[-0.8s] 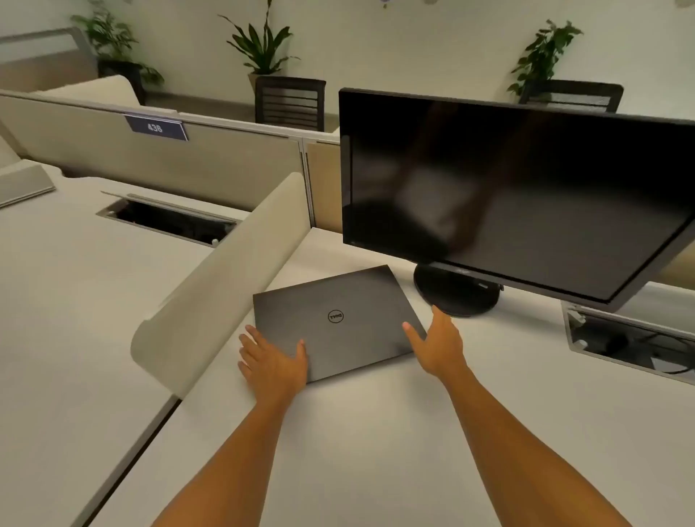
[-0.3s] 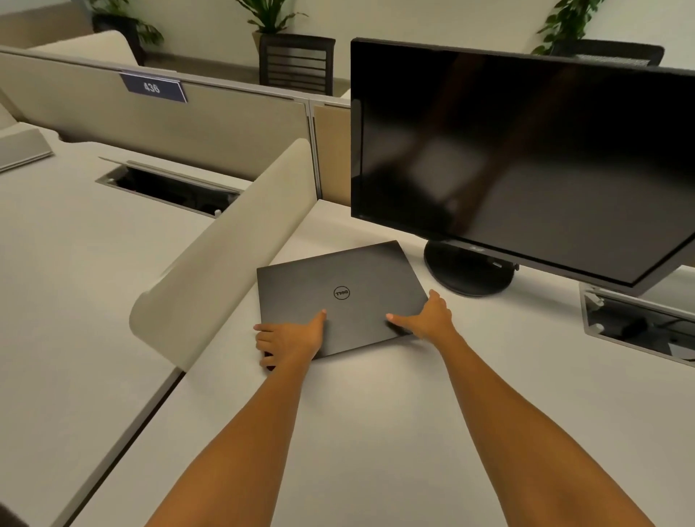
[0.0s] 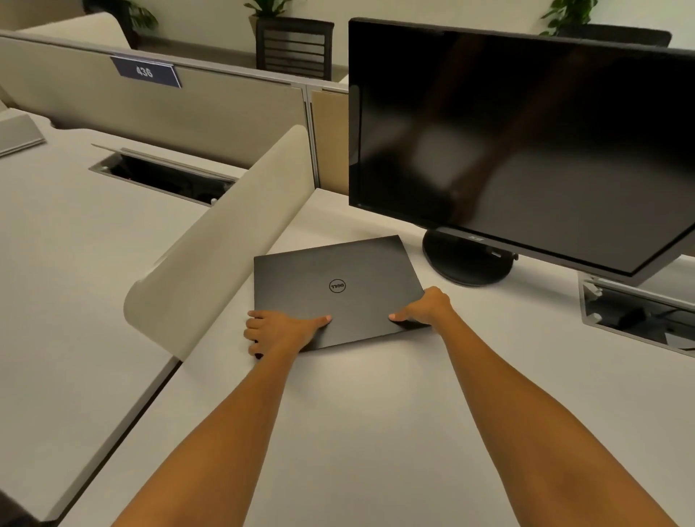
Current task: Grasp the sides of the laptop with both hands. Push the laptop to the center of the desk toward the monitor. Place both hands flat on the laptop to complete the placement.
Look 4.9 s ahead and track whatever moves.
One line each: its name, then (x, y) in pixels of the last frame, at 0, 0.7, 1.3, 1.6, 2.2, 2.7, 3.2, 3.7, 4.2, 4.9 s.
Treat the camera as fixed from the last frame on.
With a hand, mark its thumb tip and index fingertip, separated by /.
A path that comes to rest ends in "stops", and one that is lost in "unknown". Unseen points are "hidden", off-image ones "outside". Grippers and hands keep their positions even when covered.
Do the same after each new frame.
dark gray Dell laptop: (338, 290) (377, 351) (434, 431) (438, 445) (437, 444) (439, 448) (441, 455) (446, 470) stops
left hand: (330, 316)/(246, 316) (360, 404)/(298, 365) (406, 493)/(325, 408) (399, 494)/(327, 401) (407, 453)/(330, 403) (410, 455)/(336, 402) (412, 461)/(340, 408) (414, 479)/(337, 417) (414, 480)/(338, 415) (423, 464)/(352, 384)
right hand: (387, 315)/(421, 299) (441, 394)/(475, 370) (509, 495)/(540, 477) outside/(554, 521) (500, 525)/(557, 507) outside/(555, 516) outside/(562, 524) outside outside/(581, 517) (517, 493)/(580, 466)

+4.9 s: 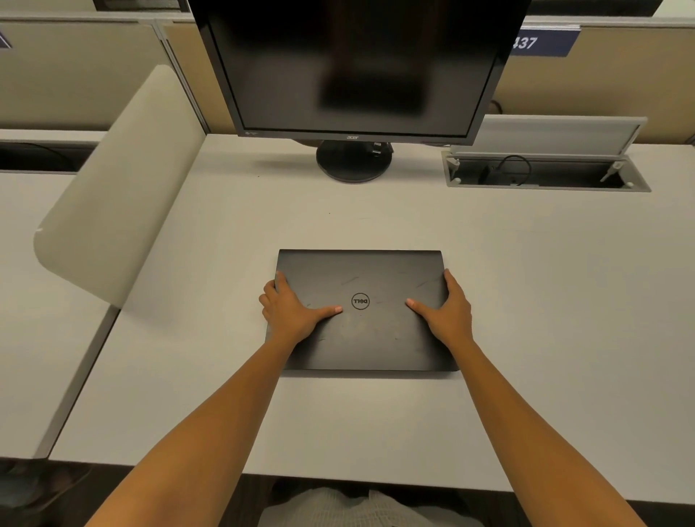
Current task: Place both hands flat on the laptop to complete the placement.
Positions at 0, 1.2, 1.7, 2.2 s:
left hand: (342, 305)/(278, 275) (342, 310)/(278, 277) (342, 310)/(276, 278) (337, 309)/(300, 278)

